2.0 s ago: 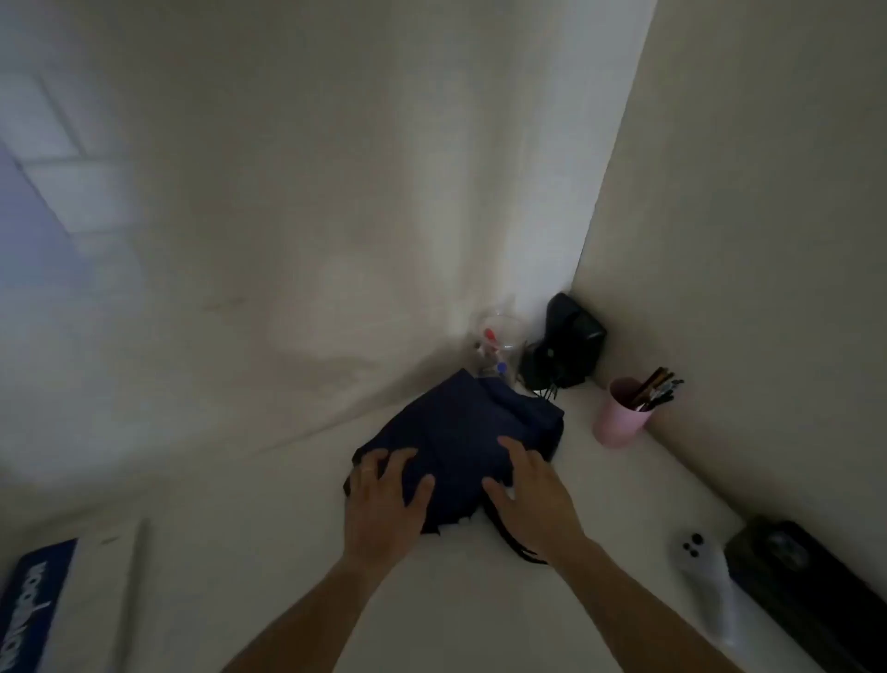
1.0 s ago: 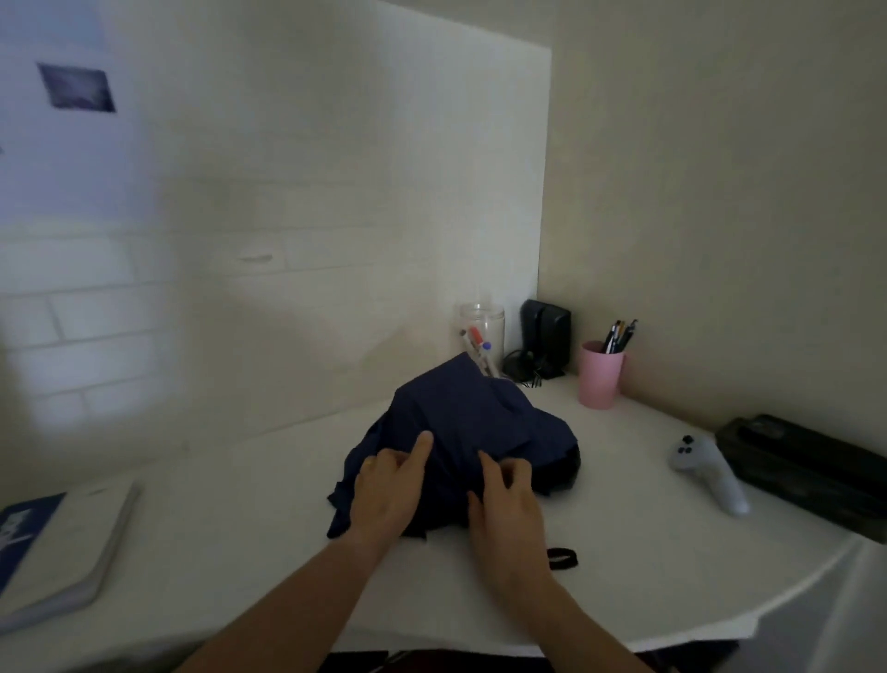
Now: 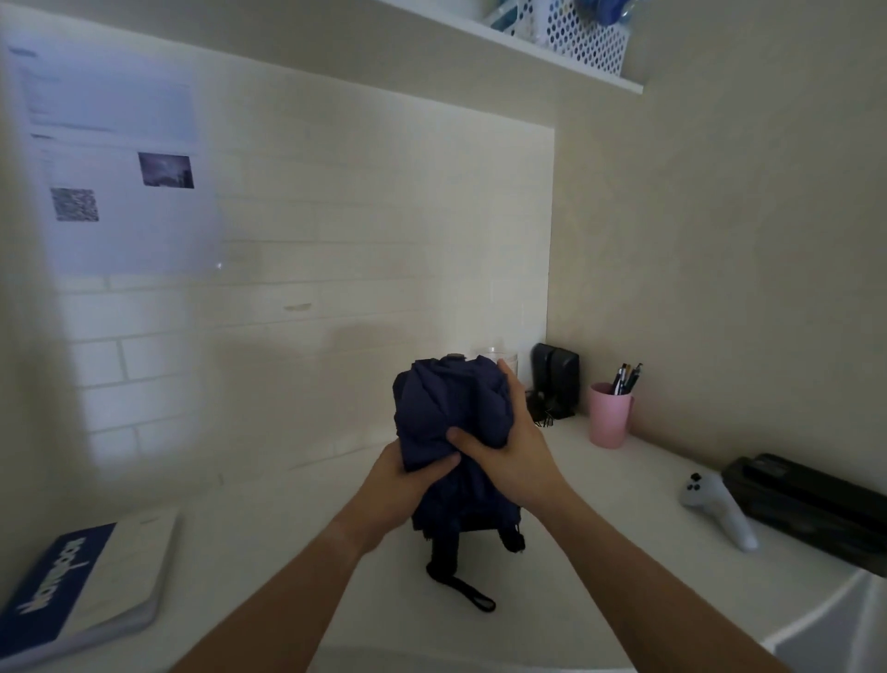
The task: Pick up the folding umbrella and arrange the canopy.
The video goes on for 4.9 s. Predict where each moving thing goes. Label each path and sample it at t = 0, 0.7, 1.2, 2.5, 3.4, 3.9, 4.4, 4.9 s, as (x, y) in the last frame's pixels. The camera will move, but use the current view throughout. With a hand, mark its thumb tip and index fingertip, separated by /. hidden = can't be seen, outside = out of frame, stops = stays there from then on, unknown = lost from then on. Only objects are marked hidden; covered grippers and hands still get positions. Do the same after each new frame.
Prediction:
navy blue folding umbrella: (455, 447) (446, 447) (441, 452) (454, 457) (456, 466) (448, 471) (434, 463) (444, 457)
left hand: (454, 454)/(453, 436) (434, 428)/(386, 358) (398, 418)/(376, 386) (461, 411)/(413, 342) (467, 408)/(433, 402) (439, 426)/(433, 402) (396, 422)/(405, 401) (414, 425)/(408, 404)
right hand: (446, 432)/(495, 362) (423, 464)/(450, 405) (461, 419)/(473, 406) (493, 422)/(498, 405) (499, 421)/(506, 418) (505, 427)/(503, 399) (540, 455)/(542, 409) (530, 472)/(504, 454)

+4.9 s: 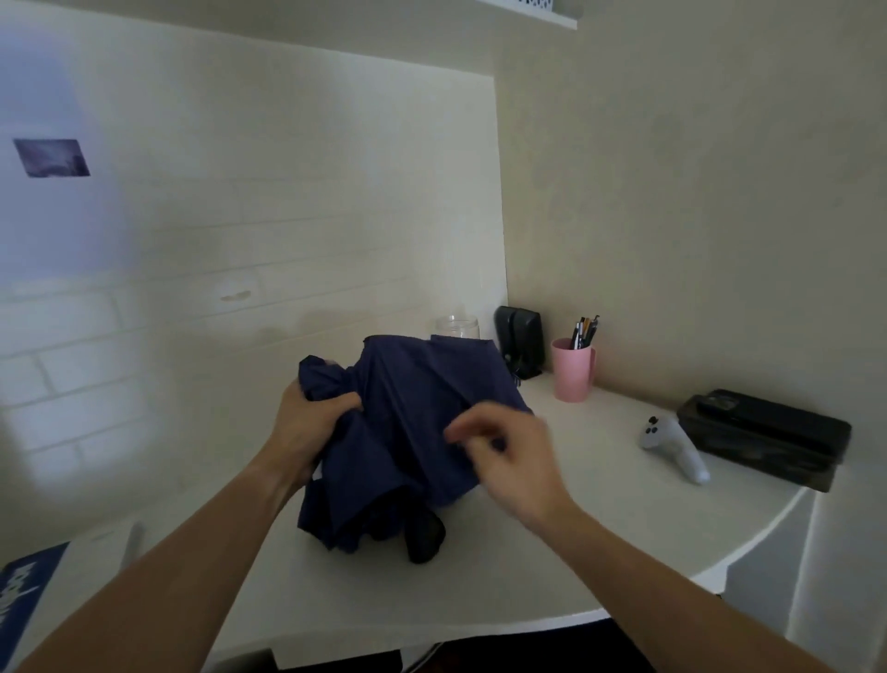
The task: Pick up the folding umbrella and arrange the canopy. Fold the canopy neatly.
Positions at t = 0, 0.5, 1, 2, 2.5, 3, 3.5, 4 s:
navy blue folding umbrella: (405, 433) (398, 440) (373, 429) (418, 484) (398, 493) stops
left hand: (361, 406)/(350, 385) (328, 402)/(321, 385) (299, 402)/(289, 389) (434, 485)/(413, 427) (390, 583)/(383, 580) (371, 534)/(350, 542) (370, 601)/(373, 569) (369, 570)/(355, 575)
right hand: (478, 439)/(450, 425) (515, 432)/(506, 421) (497, 383)/(472, 379) (465, 646)/(434, 623) (448, 659)/outside (457, 508)/(453, 504) (472, 586)/(455, 566) (458, 566)/(461, 540)

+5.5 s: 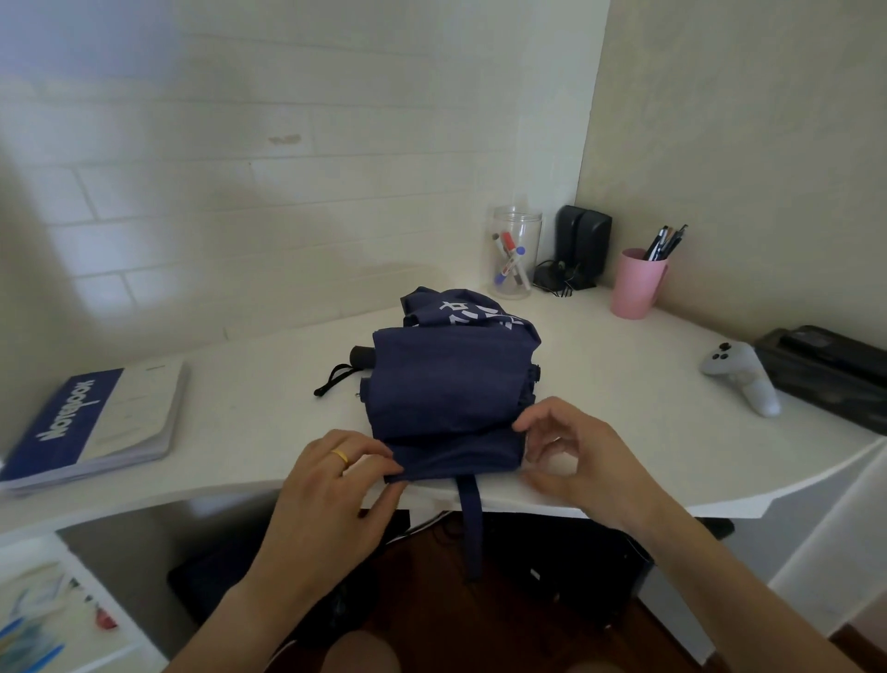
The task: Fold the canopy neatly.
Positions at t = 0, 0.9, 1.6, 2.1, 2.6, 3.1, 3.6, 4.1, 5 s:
navy blue folding umbrella: (450, 383) (453, 380) (456, 391) (453, 402) (454, 390) (450, 394) (454, 399) (455, 401) (462, 401)
left hand: (402, 485)/(399, 472) (470, 479)/(471, 453) (477, 508)/(485, 487) (414, 463)/(435, 444) (397, 447)/(396, 428) (377, 386)/(380, 387) (399, 424)/(396, 460) (403, 451)/(404, 472) (441, 531)/(458, 451)
right hand: (527, 477)/(519, 434) (511, 472)/(513, 465) (540, 479)/(538, 461) (498, 449)/(504, 466) (499, 455)/(489, 427) (529, 375)/(527, 379) (512, 407)/(513, 429) (514, 440)/(510, 435) (492, 476)/(471, 422)

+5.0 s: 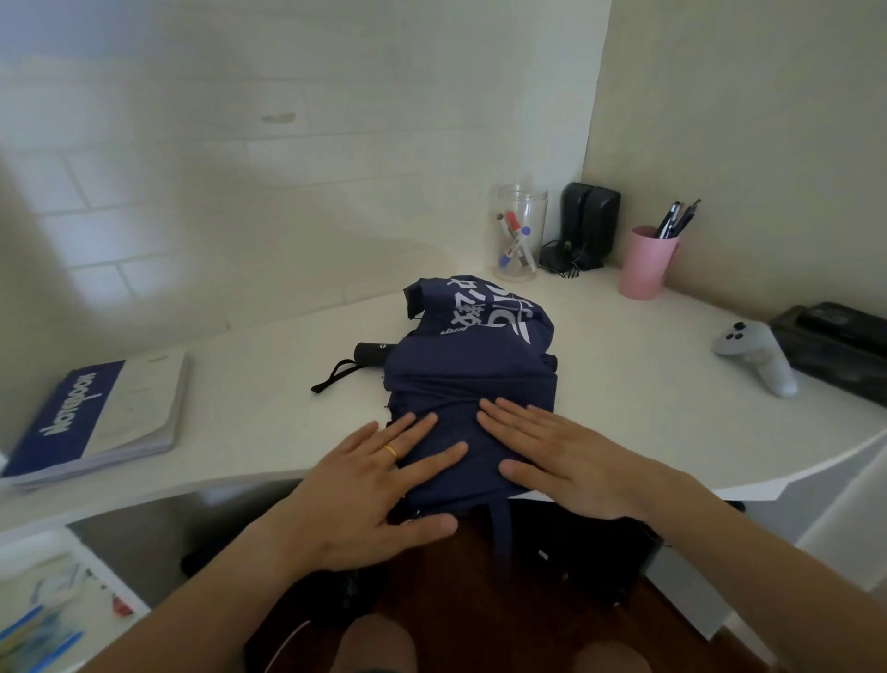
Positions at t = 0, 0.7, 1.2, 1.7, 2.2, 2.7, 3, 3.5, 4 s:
navy blue folding umbrella: (471, 389) (474, 377) (465, 360) (449, 357) (461, 358) (462, 358) (462, 359) (460, 364) (458, 367)
left hand: (453, 522)/(468, 441) (483, 411)/(493, 380) (487, 432)/(498, 393) (415, 363)/(406, 335) (424, 364)/(419, 339) (436, 365)/(416, 320) (435, 358)/(421, 320) (443, 384)/(425, 332) (434, 391)/(418, 348)
right hand: (503, 464)/(480, 410) (498, 286)/(509, 252) (469, 244)/(464, 242) (448, 414)/(443, 362) (516, 341)/(526, 325) (533, 370)/(541, 339) (536, 336)/(531, 320) (518, 362)/(532, 331) (511, 399)/(519, 401)

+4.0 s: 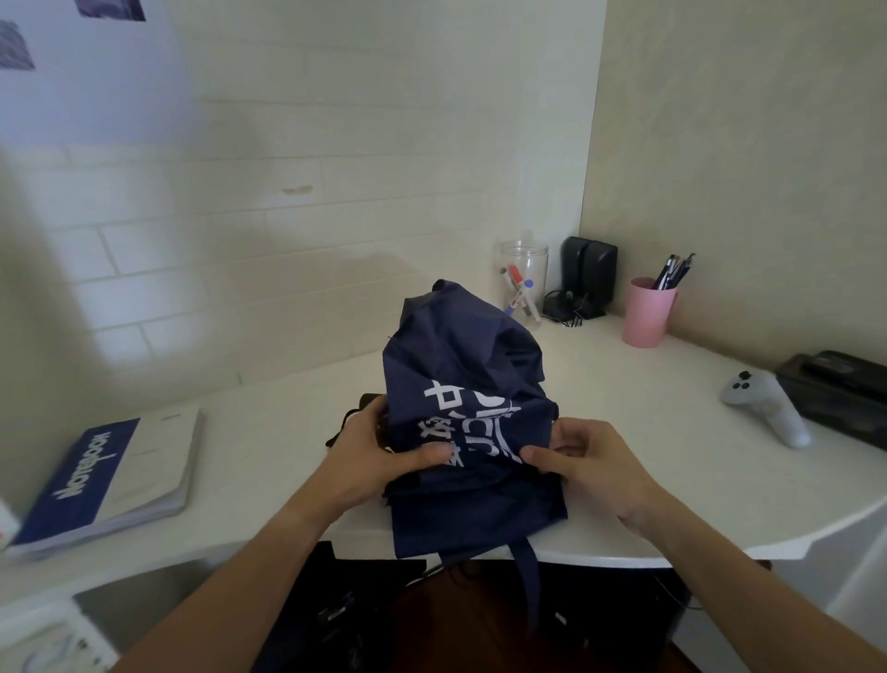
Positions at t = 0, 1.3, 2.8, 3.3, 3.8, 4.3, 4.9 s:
navy blue folding umbrella: (468, 422) (462, 440) (462, 456) (462, 452) (462, 458) (468, 457) (479, 453)
left hand: (446, 448)/(429, 404) (409, 437)/(406, 402) (412, 450)/(396, 424) (419, 468)/(390, 416) (368, 485)/(380, 454) (393, 534)/(416, 536) (448, 516)/(479, 482)
right hand: (522, 454)/(530, 456) (535, 484)/(536, 484) (532, 433)/(541, 424) (523, 445)/(528, 443) (546, 478)/(534, 485) (529, 433)/(509, 423) (488, 501)/(504, 522)

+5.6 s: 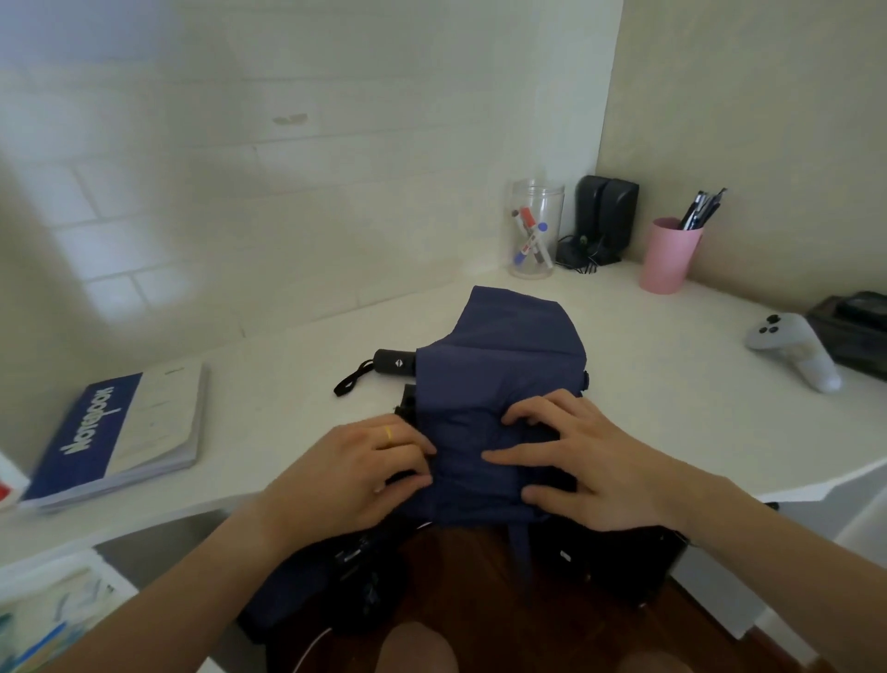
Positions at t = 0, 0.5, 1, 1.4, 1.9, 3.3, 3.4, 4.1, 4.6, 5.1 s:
navy blue folding umbrella: (496, 408) (500, 401) (483, 376) (477, 402) (476, 404) (481, 421) (481, 413) (484, 407) (479, 408) (496, 416)
left hand: (431, 478)/(426, 477) (460, 453)/(480, 428) (462, 422)/(472, 398) (434, 450)/(415, 458) (435, 432)/(452, 409) (430, 404)/(446, 357) (414, 398)/(443, 352) (422, 419)/(463, 381) (454, 403)/(461, 366) (475, 441)/(467, 374)
right hand: (522, 488)/(486, 455) (531, 331)/(566, 342) (510, 336)/(510, 313) (513, 426)/(505, 422) (513, 403)/(503, 404) (514, 403)/(499, 364) (519, 401)/(500, 372) (527, 400)/(506, 377) (532, 416)/(525, 388) (532, 422)/(528, 398)

